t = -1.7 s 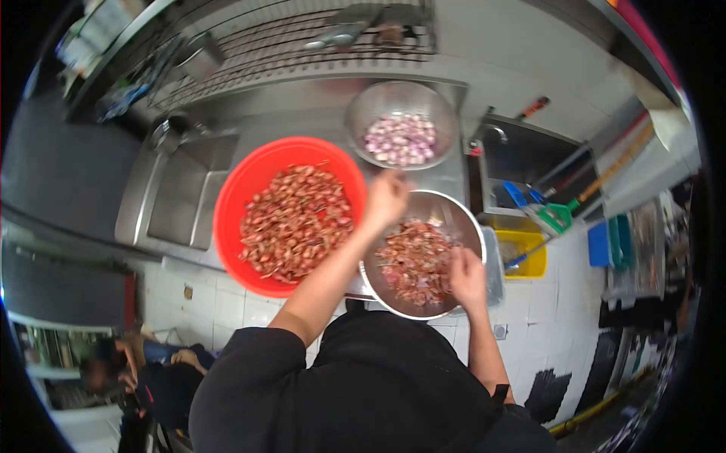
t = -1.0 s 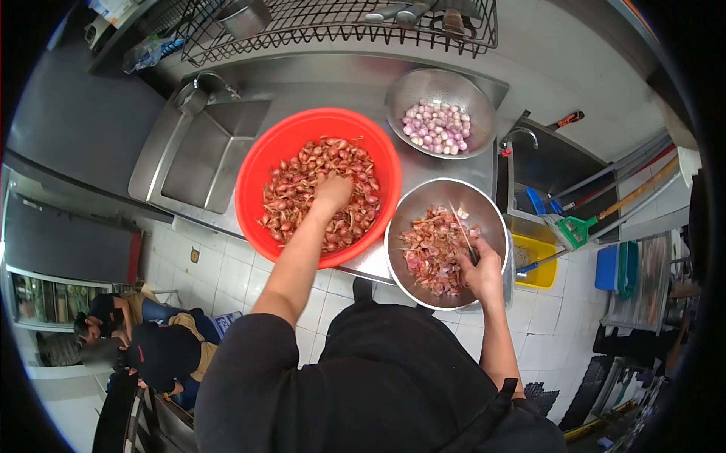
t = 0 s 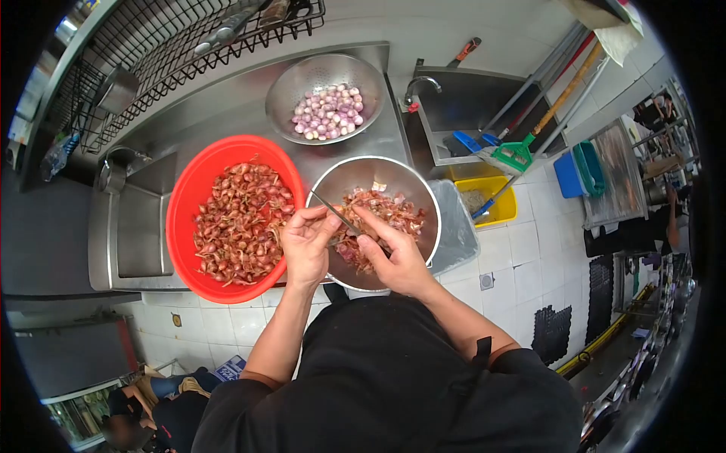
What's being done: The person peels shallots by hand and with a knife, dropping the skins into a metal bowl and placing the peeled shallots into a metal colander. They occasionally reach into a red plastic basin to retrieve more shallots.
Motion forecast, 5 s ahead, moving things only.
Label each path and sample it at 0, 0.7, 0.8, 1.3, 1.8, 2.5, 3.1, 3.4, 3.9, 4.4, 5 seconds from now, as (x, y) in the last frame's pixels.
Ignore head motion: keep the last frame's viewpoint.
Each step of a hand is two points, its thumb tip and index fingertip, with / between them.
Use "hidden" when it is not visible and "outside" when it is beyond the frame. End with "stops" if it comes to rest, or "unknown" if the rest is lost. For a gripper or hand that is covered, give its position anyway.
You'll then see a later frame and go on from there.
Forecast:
small paring knife: (341, 217) (347, 200) (348, 197) (356, 193) (360, 214) (340, 194) (371, 212) (359, 218) (336, 218) (333, 223) (332, 226)
small pale shallot: (331, 219) (351, 212) (352, 211) (345, 208) (334, 211) (342, 215) (325, 206) (327, 211) (327, 206) (337, 219) (337, 220)
left hand: (331, 216)/(325, 206) (347, 218)/(342, 213) (353, 218)/(350, 213) (346, 215)/(343, 198) (337, 215)/(331, 197) (340, 219)/(333, 205) (312, 206)/(324, 191) (320, 211)/(325, 193) (319, 209)/(323, 192) (339, 224)/(335, 201) (333, 224)/(333, 201)
right hand: (362, 238)/(359, 206) (369, 221)/(362, 198) (368, 219)/(360, 199) (374, 213)/(365, 203) (369, 230)/(365, 204) (358, 218)/(346, 206) (386, 216)/(386, 206) (371, 234)/(370, 214) (359, 239)/(365, 224) (361, 242)/(351, 211) (358, 243)/(351, 211)

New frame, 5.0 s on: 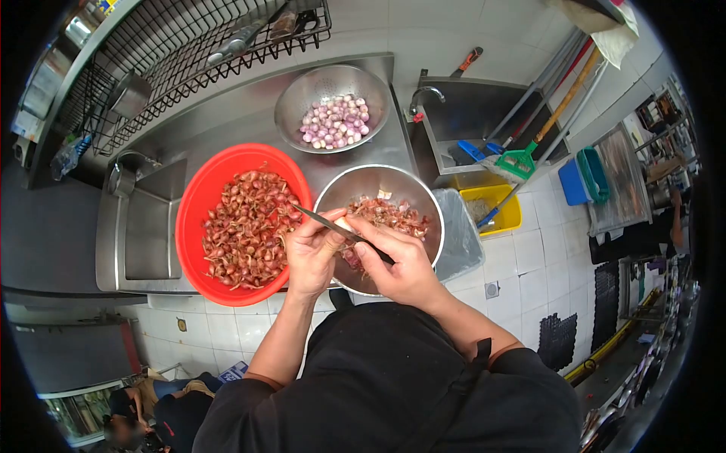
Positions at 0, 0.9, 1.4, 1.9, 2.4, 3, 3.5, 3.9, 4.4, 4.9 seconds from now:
small paring knife: (338, 229) (341, 212) (346, 207) (367, 195) (339, 226) (356, 196) (355, 207) (376, 215) (394, 205) (400, 212)
small pale shallot: (343, 224) (345, 225) (347, 224) (340, 221) (345, 224) (345, 223) (349, 223) (330, 161) (328, 152) hidden
left hand: (339, 227)/(339, 206) (332, 228)/(338, 208) (351, 229)/(345, 209) (337, 225)/(338, 204) (342, 231)/(339, 211) (339, 226)/(337, 205) (347, 226)/(337, 205) (322, 160)/(321, 153) (313, 145)/(326, 150) (356, 218)/(350, 202)
right hand: (363, 245)/(356, 215) (367, 234)/(356, 215) (373, 232)/(364, 212) (387, 222)/(383, 204) (360, 243)/(353, 216) (378, 222)/(372, 201) (374, 225)/(366, 206) (386, 224)/(384, 213) (402, 222)/(397, 214) (408, 227)/(404, 223)

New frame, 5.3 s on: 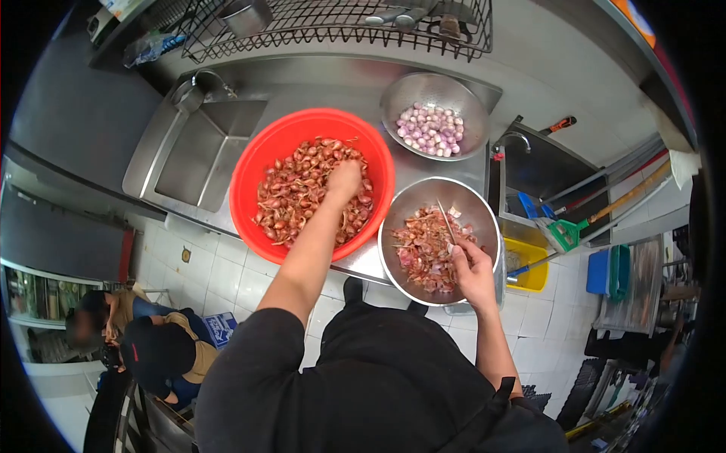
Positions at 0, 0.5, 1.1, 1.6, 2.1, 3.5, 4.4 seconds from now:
small paring knife: (449, 230) (453, 249) (448, 228) (451, 206) (461, 223) (471, 221) (445, 229)
purple shallot: hidden (361, 168) (438, 227) (437, 220) (436, 208) (428, 215) (436, 217)
left hand: (352, 175)/(354, 171) (363, 175)/(363, 164) (440, 231)/(435, 219) (429, 220)/(435, 208) (422, 205)/(434, 196) (417, 210)/(430, 202) (431, 218)/(440, 206)
right hand: (455, 247)/(452, 243) (458, 259)/(457, 245) (457, 249)/(465, 220) (463, 225)/(449, 212) (469, 239)/(476, 222) (475, 240)/(473, 227) (453, 253)/(455, 241)

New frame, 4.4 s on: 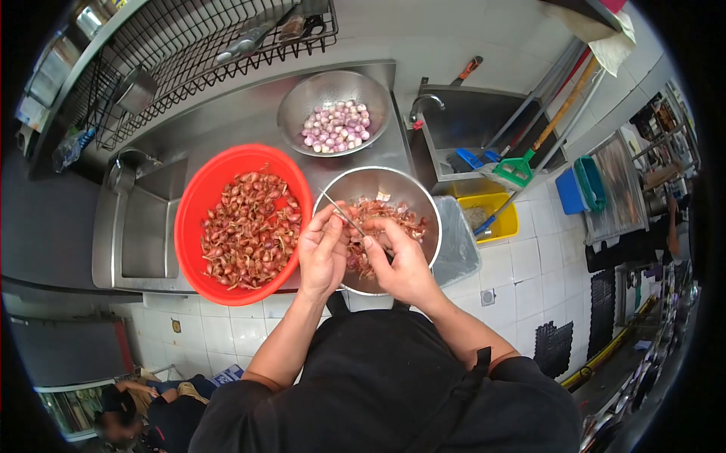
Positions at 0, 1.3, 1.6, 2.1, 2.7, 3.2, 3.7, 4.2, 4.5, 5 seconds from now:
small paring knife: (351, 221) (355, 217) (346, 213) (364, 193) (341, 213) (350, 201) (355, 196) (390, 226) (391, 217) (377, 233)
purple shallot: (339, 213) (338, 218) (336, 219) (341, 215) (340, 216) (335, 208) (338, 210) (317, 131) hidden hidden
left hand: (333, 216)/(340, 200) (335, 227)/(331, 203) (333, 226)/(329, 203) (336, 214)/(333, 195) (342, 222)/(333, 199) (329, 211)/(330, 194) (327, 212)/(331, 193) (323, 132)/(317, 119) (276, 166)/(270, 161) (235, 195)/(233, 192)
right hand: (367, 241)/(367, 228) (367, 231)/(359, 208) (362, 234)/(353, 212) (383, 212)/(377, 197) (361, 232)/(354, 209) (363, 215)/(358, 197) (370, 216)/(363, 202) (394, 228)/(395, 233) (400, 230)/(407, 236) (388, 244)/(392, 247)

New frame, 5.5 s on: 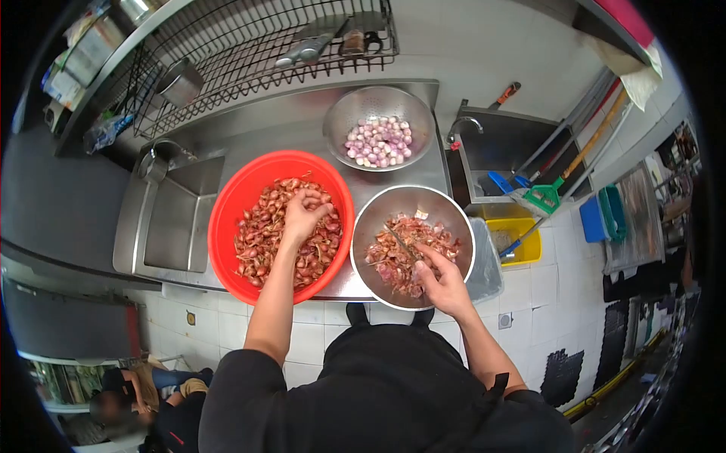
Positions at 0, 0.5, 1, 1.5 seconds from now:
small paring knife: (406, 248) (402, 239) (412, 227) (418, 206)
reddish shallot: (322, 202) (394, 231) (405, 231) (406, 224)
left hand: (327, 203)/(319, 193) (394, 235)/(392, 218) (403, 230)/(400, 214) (394, 224)/(399, 208)
right hand: (418, 263)/(417, 244) (417, 254)/(419, 223) (424, 246)/(424, 217) (432, 229)/(417, 220)

